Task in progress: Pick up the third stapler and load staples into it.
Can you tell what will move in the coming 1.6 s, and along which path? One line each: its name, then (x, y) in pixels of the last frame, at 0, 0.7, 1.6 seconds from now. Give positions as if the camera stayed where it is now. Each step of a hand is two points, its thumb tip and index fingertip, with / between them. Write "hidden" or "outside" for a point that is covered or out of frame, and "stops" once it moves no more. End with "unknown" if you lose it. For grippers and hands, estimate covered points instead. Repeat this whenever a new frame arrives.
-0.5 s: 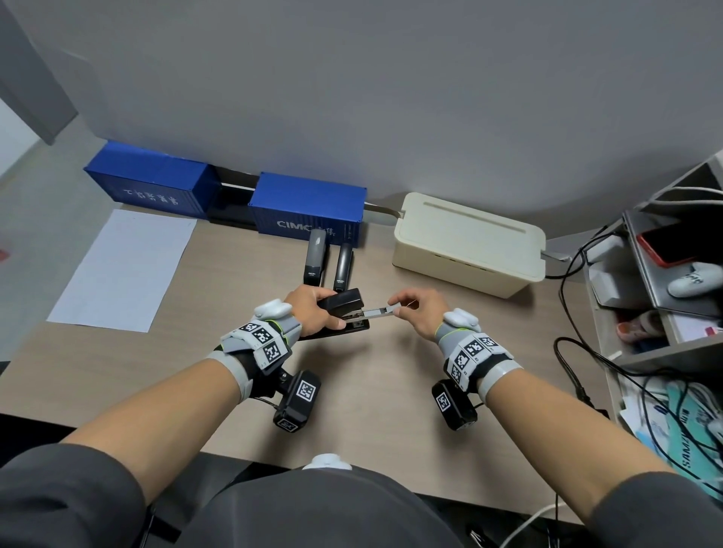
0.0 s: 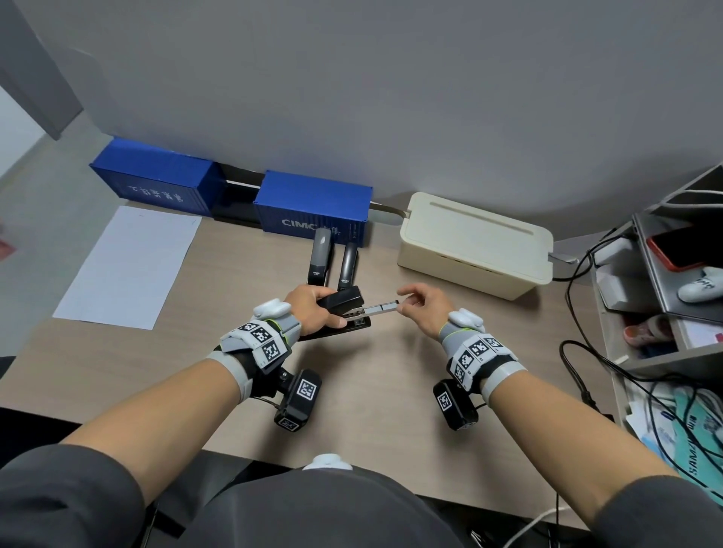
black stapler: (342, 312) (314, 269) (290, 252)
left hand: (346, 325)/(346, 303) (324, 276)/(318, 261) (299, 255)/(287, 247)
right hand: (396, 309)/(394, 299) (333, 300)/(331, 275) (345, 268)/(362, 266)

